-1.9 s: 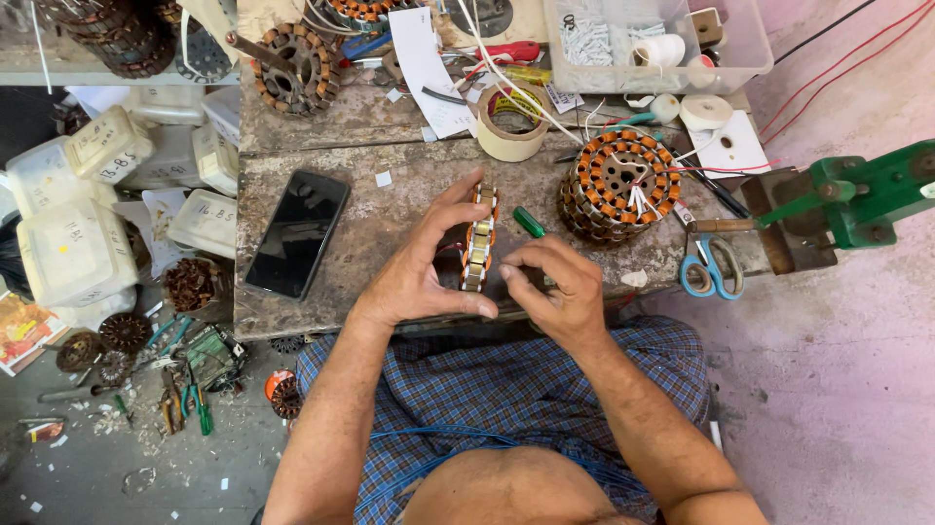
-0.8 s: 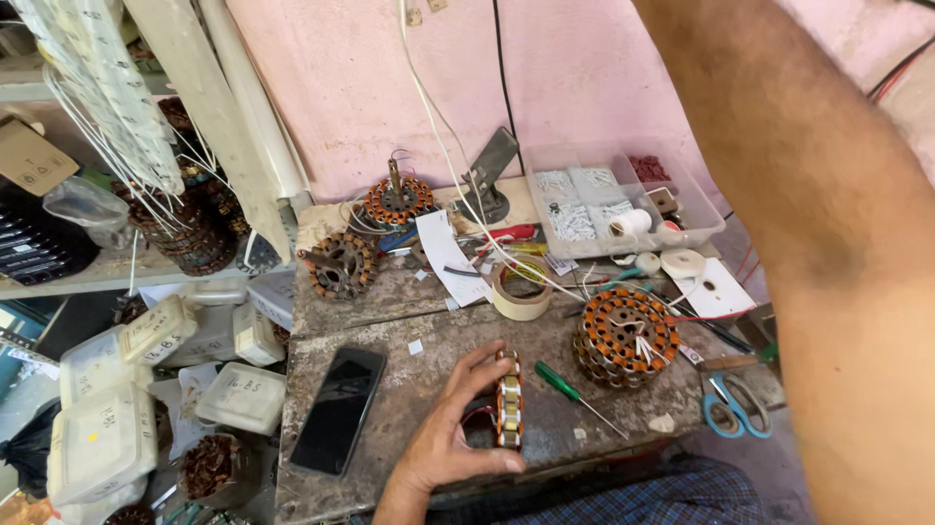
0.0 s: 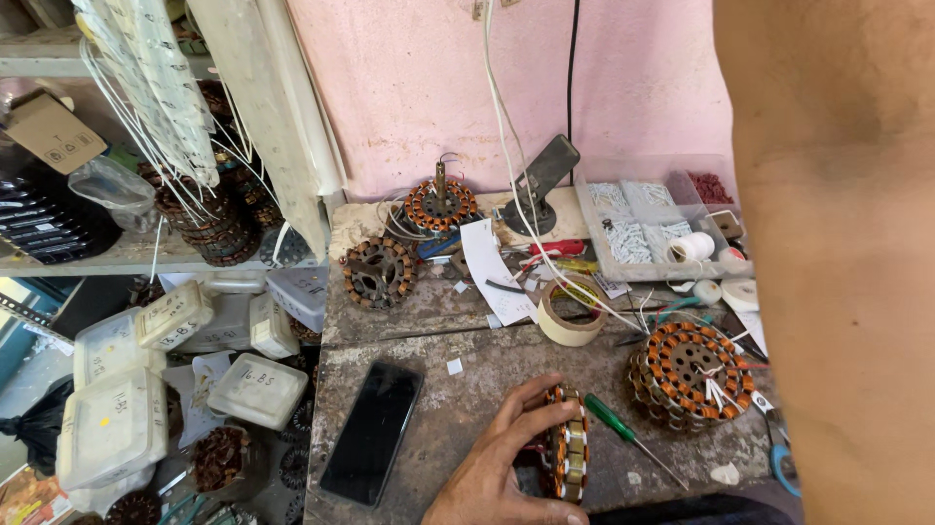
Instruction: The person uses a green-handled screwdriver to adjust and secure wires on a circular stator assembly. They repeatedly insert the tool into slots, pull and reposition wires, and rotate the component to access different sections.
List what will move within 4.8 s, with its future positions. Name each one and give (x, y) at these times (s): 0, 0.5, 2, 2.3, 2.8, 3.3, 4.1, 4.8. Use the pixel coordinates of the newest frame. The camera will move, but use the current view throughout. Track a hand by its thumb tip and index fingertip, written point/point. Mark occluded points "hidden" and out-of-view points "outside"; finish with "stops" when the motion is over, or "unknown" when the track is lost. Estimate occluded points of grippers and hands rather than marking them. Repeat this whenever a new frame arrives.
copper-wound circular stator: (565, 446) (551, 439) (567, 491) stops
green-handled screwdriver: (633, 439) (633, 439) (697, 517) outside outside outside outside outside
left hand: (577, 523)/(573, 405) (572, 520)/(542, 387) outside/(568, 452) outside/(568, 457) outside/(568, 459) outside/(571, 459) outside/(562, 443) outside/(565, 445)

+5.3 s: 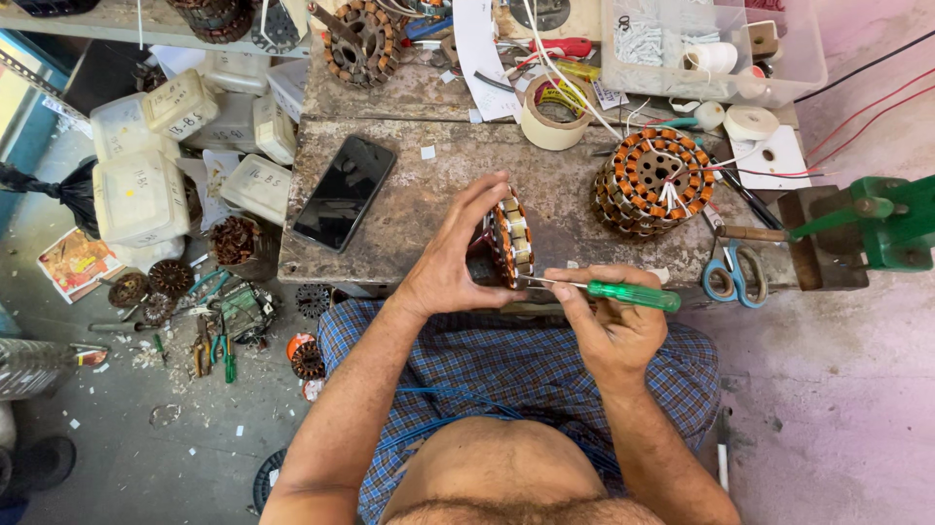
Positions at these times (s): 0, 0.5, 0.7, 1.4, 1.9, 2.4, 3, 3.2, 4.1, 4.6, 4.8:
green-handled screwdriver: (600, 289) (603, 289) (602, 291) (608, 297) (594, 309) (585, 315) (549, 346) (538, 360) (590, 301) (556, 269) (551, 260)
left hand: (518, 300)/(503, 186) (520, 313)/(507, 191) (523, 309)/(507, 194) (521, 308)/(513, 208) stops
right hand: (567, 289)/(597, 268) (568, 287)/(602, 268) (567, 289)/(599, 270) (571, 292)/(603, 276) (557, 295)/(587, 284) (550, 298)/(575, 290) (522, 306)/(531, 308) (516, 310)/(516, 311) (556, 288)/(581, 276) (533, 275)/(542, 243) (529, 271)/(534, 239)

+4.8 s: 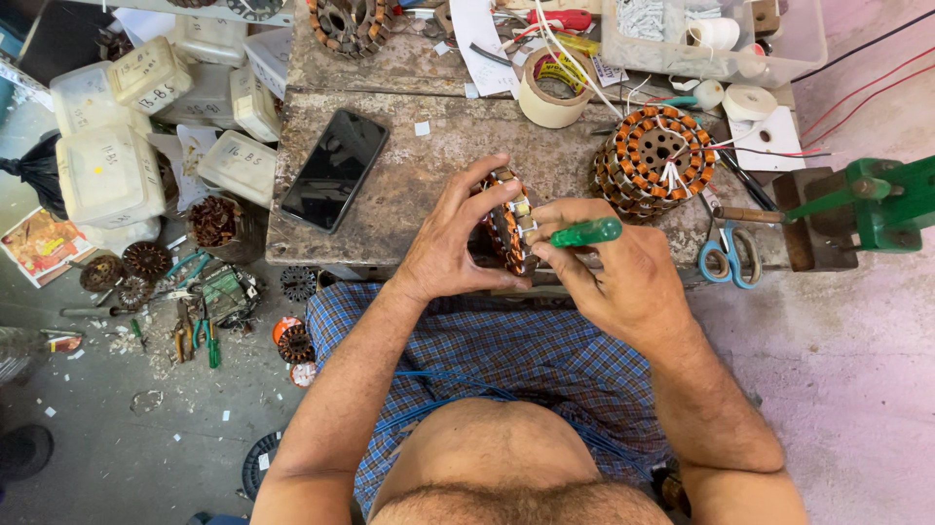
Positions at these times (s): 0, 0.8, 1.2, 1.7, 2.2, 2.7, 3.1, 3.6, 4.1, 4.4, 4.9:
green-handled screwdriver: (561, 238) (567, 200) (578, 187) (588, 194) (592, 236) (582, 247) (570, 254) (566, 239) (532, 226) (571, 220) (566, 226)
left hand: (522, 289)/(514, 184) (520, 289)/(515, 185) (521, 289)/(511, 180) (521, 286)/(507, 175) (522, 282)/(507, 168) (522, 281)/(505, 168) (521, 282)/(504, 167) (522, 280)/(502, 162) (526, 273)/(499, 157) (525, 277)/(501, 158) (526, 280)/(506, 164)
right hand: (537, 249)/(544, 215) (544, 229)/(546, 200) (553, 213)/(558, 186) (565, 209)/(574, 181) (559, 242)/(580, 224) (548, 249)/(566, 236) (542, 251)/(555, 235) (535, 237)/(554, 220) (525, 233)/(524, 208) (543, 227)/(558, 197) (537, 234)/(551, 214)

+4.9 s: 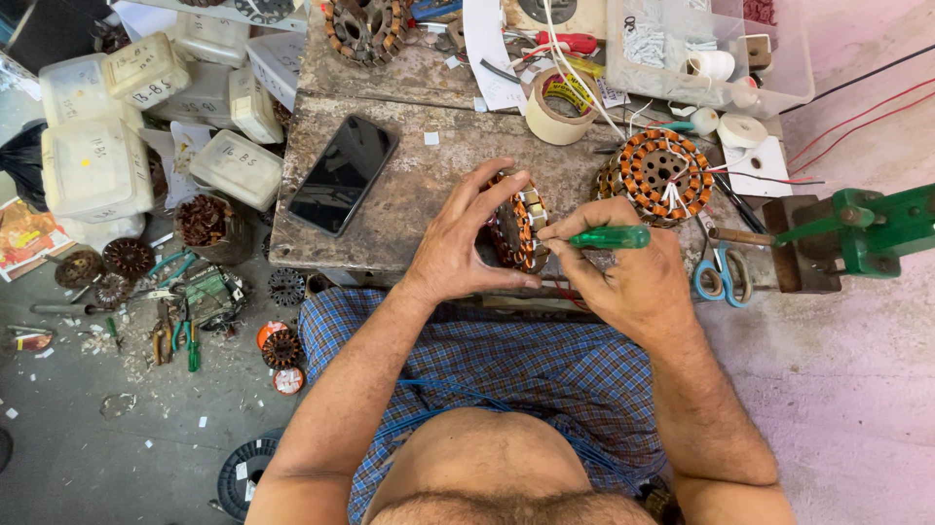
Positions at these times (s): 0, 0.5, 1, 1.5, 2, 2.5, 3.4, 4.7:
green-handled screwdriver: (581, 238) (636, 239) (618, 280) (622, 279) (604, 278) (565, 309) (596, 276) (540, 300)
left hand: (533, 289)/(522, 176) (531, 292)/(525, 186) (529, 284)/(532, 199) (532, 283)/(532, 188) (535, 287)/(525, 177) (530, 283)/(524, 176) (535, 290)/(527, 181) (522, 264)/(525, 176)
right hand: (552, 244)/(568, 225) (591, 247)/(625, 217) (582, 278)/(609, 260) (584, 275)/(614, 261) (571, 270)/(597, 257) (544, 279)/(566, 278) (561, 258)/(588, 251) (512, 278)/(509, 271)

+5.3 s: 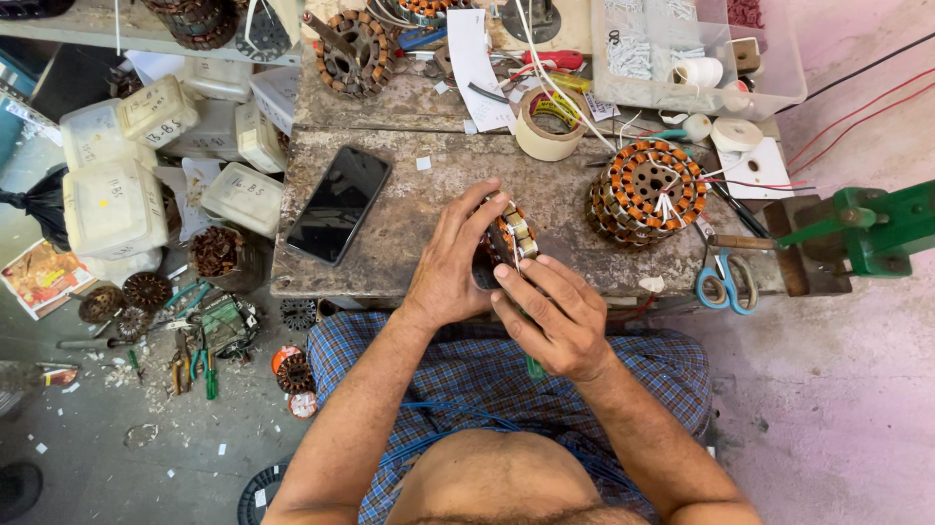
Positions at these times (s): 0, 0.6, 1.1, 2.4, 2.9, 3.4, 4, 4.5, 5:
copper-wound circular stator: (507, 242) (512, 244) (508, 242) (500, 224) (502, 233) (499, 215) (500, 217) stops
green-handled screwdriver: (529, 318) (599, 303) (600, 300) (611, 228) (618, 248) (602, 242) (601, 219) (600, 227) (590, 211)
left hand: (512, 280)/(504, 197) (527, 303)/(503, 196) (528, 301)/(504, 197) (482, 210)/(484, 185) (489, 223)/(491, 202) (480, 200)/(480, 176) (481, 203)/(481, 176) (489, 209)/(490, 184) (490, 213)/(493, 187)
right hand: (496, 298)/(495, 294) (558, 280)/(567, 265) (562, 278)/(574, 271) (577, 216)/(587, 204) (582, 239)/(602, 230) (574, 236)/(590, 225) (572, 213)/(592, 200) (571, 222)/(595, 207) (567, 213)/(591, 181)

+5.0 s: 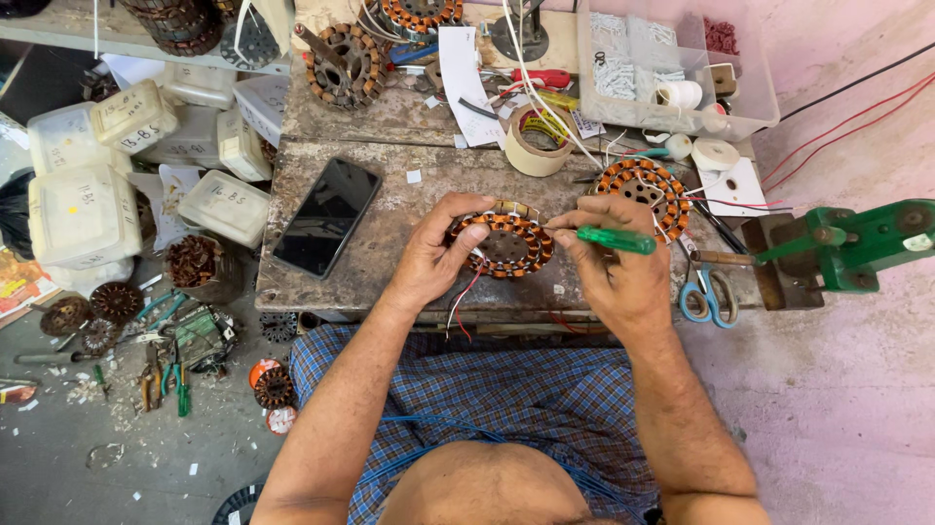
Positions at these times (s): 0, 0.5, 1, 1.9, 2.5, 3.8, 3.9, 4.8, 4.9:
green-handled screwdriver: (587, 233) (583, 191) (605, 206) (606, 212) (580, 206) (592, 244) (583, 252) (567, 283) (566, 281)
right hand: (564, 234)/(588, 204) (563, 205)/(586, 152) (578, 216)/(605, 182) (577, 222)/(602, 192) (559, 218)/(578, 183) (563, 237)/(590, 227) (558, 242)/(587, 231) (543, 251)/(577, 267) (541, 250)/(575, 269)

